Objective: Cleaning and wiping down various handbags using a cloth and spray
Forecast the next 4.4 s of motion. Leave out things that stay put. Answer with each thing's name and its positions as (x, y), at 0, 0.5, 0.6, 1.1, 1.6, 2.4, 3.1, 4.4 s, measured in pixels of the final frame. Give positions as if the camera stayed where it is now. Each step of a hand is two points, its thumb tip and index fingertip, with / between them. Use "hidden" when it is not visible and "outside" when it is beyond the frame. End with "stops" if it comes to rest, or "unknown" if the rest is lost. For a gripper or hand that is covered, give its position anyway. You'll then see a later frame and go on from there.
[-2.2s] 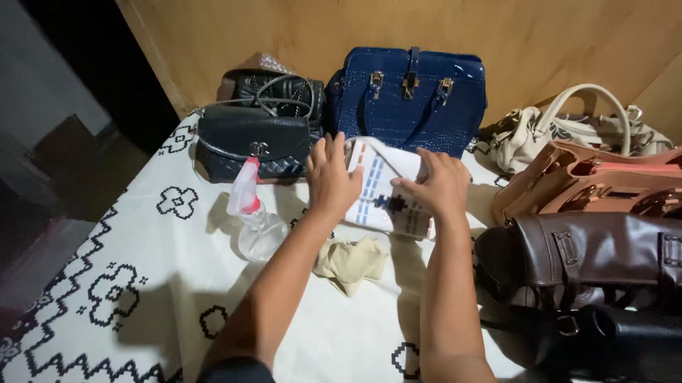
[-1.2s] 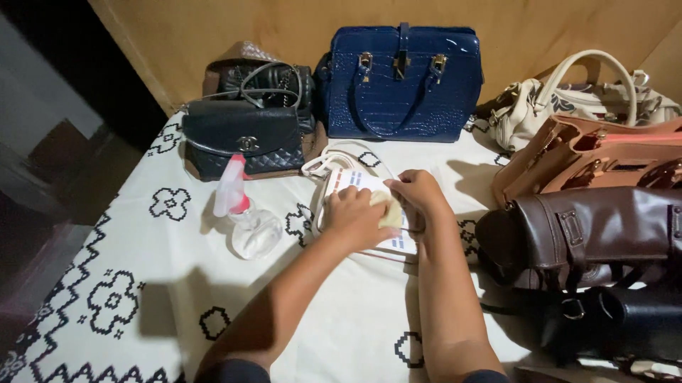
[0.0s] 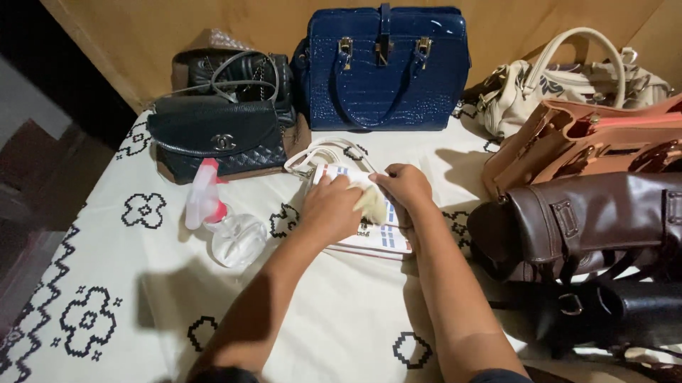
pale yellow cleaning cloth: (368, 202) (372, 205) (368, 213) (357, 214) (357, 213) (328, 172) (326, 168) (353, 185)
left hand: (355, 218)/(365, 211) (355, 222)/(368, 216) (355, 224)/(366, 221) (343, 224)/(353, 222) (348, 218)/(352, 216) (325, 181)/(325, 169) (324, 175)/(325, 163) (348, 200)/(353, 182)
right hand: (371, 177)/(385, 179) (374, 175)/(389, 174) (374, 175)/(389, 177) (373, 175)/(387, 180) (374, 174)/(387, 180) (382, 177)/(388, 155) (360, 227)/(369, 209) (400, 148)/(409, 141)

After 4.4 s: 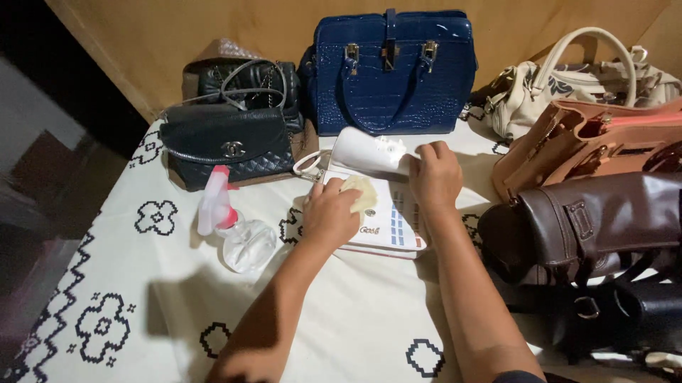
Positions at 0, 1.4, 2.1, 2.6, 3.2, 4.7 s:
pale yellow cleaning cloth: (359, 194) (371, 129) (393, 145) (391, 146) (366, 140) (361, 156)
left hand: (355, 209)/(360, 191) (369, 146)/(373, 138) (379, 156)/(399, 150) (380, 155)/(397, 149) (367, 146)/(368, 143) (354, 162)/(355, 156)
right hand: (405, 156)/(414, 150) (371, 200)/(394, 183) (378, 187)/(391, 183) stops

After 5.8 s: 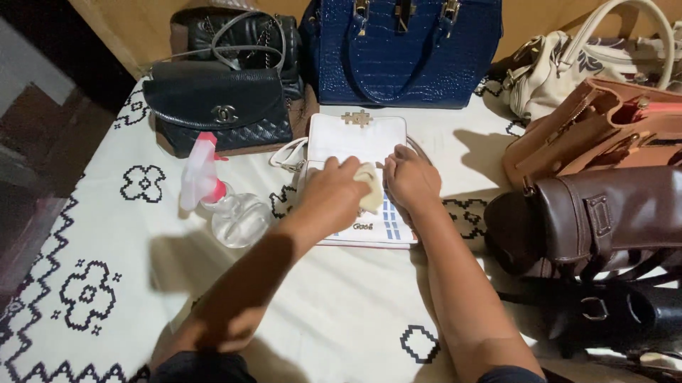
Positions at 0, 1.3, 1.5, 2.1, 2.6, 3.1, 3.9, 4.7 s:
pale yellow cleaning cloth: (368, 187) (368, 229) (355, 226) (341, 178) (352, 133) (352, 138) (316, 128) (273, 131)
left hand: (344, 211)/(361, 202) (341, 242)/(358, 241) (334, 235)/(344, 237) (330, 205)/(340, 185) (347, 152)/(359, 136) (347, 150)/(340, 137) (316, 136)/(313, 129) (277, 140)/(260, 123)
right hand: (390, 159)/(390, 159) (390, 156)/(398, 169) (389, 155)/(398, 168) (390, 154)/(394, 163) (384, 158)/(387, 158) (382, 157)/(390, 164) (379, 156)/(388, 164) (374, 122)/(382, 103)

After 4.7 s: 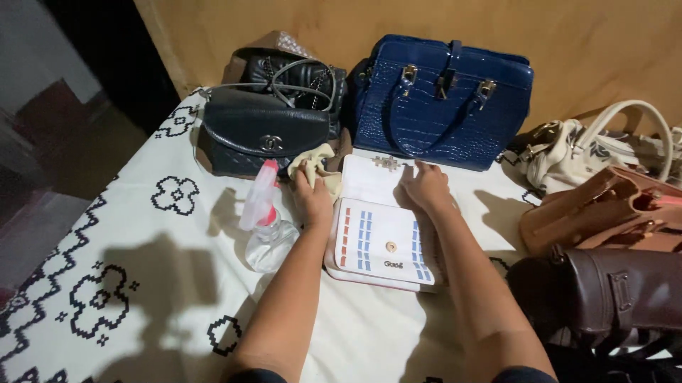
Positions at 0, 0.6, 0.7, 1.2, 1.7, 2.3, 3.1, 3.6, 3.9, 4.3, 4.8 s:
small white handbag with blue and orange stripes: (384, 237) (389, 241) (390, 243) (393, 243) (393, 247) (391, 248) (396, 249) (393, 252) (407, 228) (405, 221) (401, 221)
pale yellow cleaning cloth: (314, 169) (320, 173) (317, 173) (322, 172) (329, 176) (357, 170) (399, 221) (356, 201) (352, 173) (349, 169) (359, 163)
left hand: (317, 178)/(305, 160) (320, 175)/(308, 164) (319, 176)/(309, 167) (320, 176)/(306, 164) (327, 180)/(316, 165) (358, 181)/(358, 156) (389, 240)/(403, 219) (356, 217)/(358, 188) (349, 188)/(345, 156) (357, 192)/(355, 160) (359, 186)/(365, 158)
right hand: (407, 176)/(415, 159) (439, 188)/(438, 178) (444, 202)/(440, 193) (430, 256)/(416, 249) (403, 266)/(383, 238) (401, 263)/(395, 248) (415, 227)/(415, 212) (408, 248)/(425, 215) (431, 223)/(443, 208) (423, 244)/(437, 206) (410, 246)/(432, 221)

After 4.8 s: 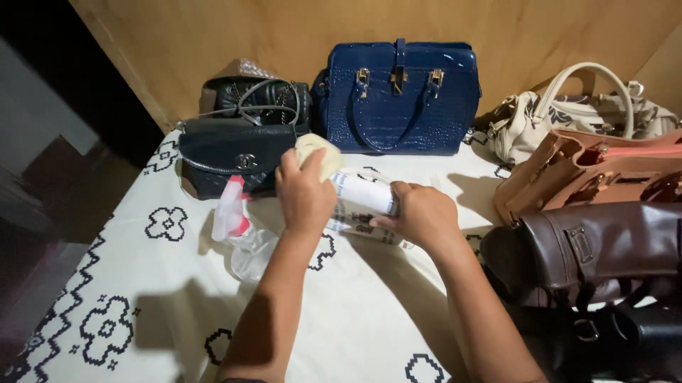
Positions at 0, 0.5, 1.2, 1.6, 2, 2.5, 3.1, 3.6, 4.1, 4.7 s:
small white handbag with blue and orange stripes: (365, 204) (389, 166) (372, 191) (369, 200) (378, 203) (396, 196) (395, 200) (392, 197) (387, 190) (380, 199)
pale yellow cleaning cloth: (319, 156) (296, 155) (333, 172) (317, 150) (367, 170) (341, 172) (362, 174) (354, 174) (408, 218) (363, 186)
left hand: (322, 177)/(323, 151) (301, 166)/(291, 143) (358, 179)/(340, 155) (332, 172)/(331, 151) (353, 183)/(357, 169) (354, 187)/(353, 168) (369, 201)/(371, 178) (363, 196)/(362, 171) (401, 236)/(407, 227) (360, 207)/(362, 192)
right hand: (378, 226)/(396, 200) (417, 175)/(425, 177) (379, 194)/(382, 183) (379, 203)/(365, 198) (385, 193)/(375, 193) (422, 190)/(404, 180) (426, 189)/(413, 186) (423, 189)/(409, 182) (419, 193)/(409, 187) (405, 198)/(392, 192)

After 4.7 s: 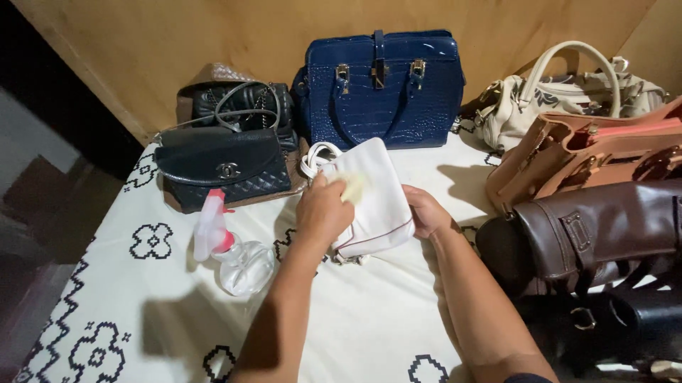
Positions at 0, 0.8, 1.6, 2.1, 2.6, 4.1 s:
small white handbag with blue and orange stripes: (370, 199) (390, 167) (359, 159) (370, 111) (347, 77) (346, 129)
pale yellow cleaning cloth: (350, 188) (328, 194) (346, 226) (342, 209) (339, 260) (348, 256)
left hand: (349, 210)/(349, 195) (339, 174)/(313, 152) (293, 184)/(297, 136) (354, 201)/(328, 161) (342, 240)/(345, 239) (346, 231)/(345, 232)
right hand: (394, 195)/(381, 190) (399, 184)/(394, 156) (412, 166)/(405, 152) (407, 142)/(414, 114) (397, 110)/(398, 81) (353, 189)/(399, 134)

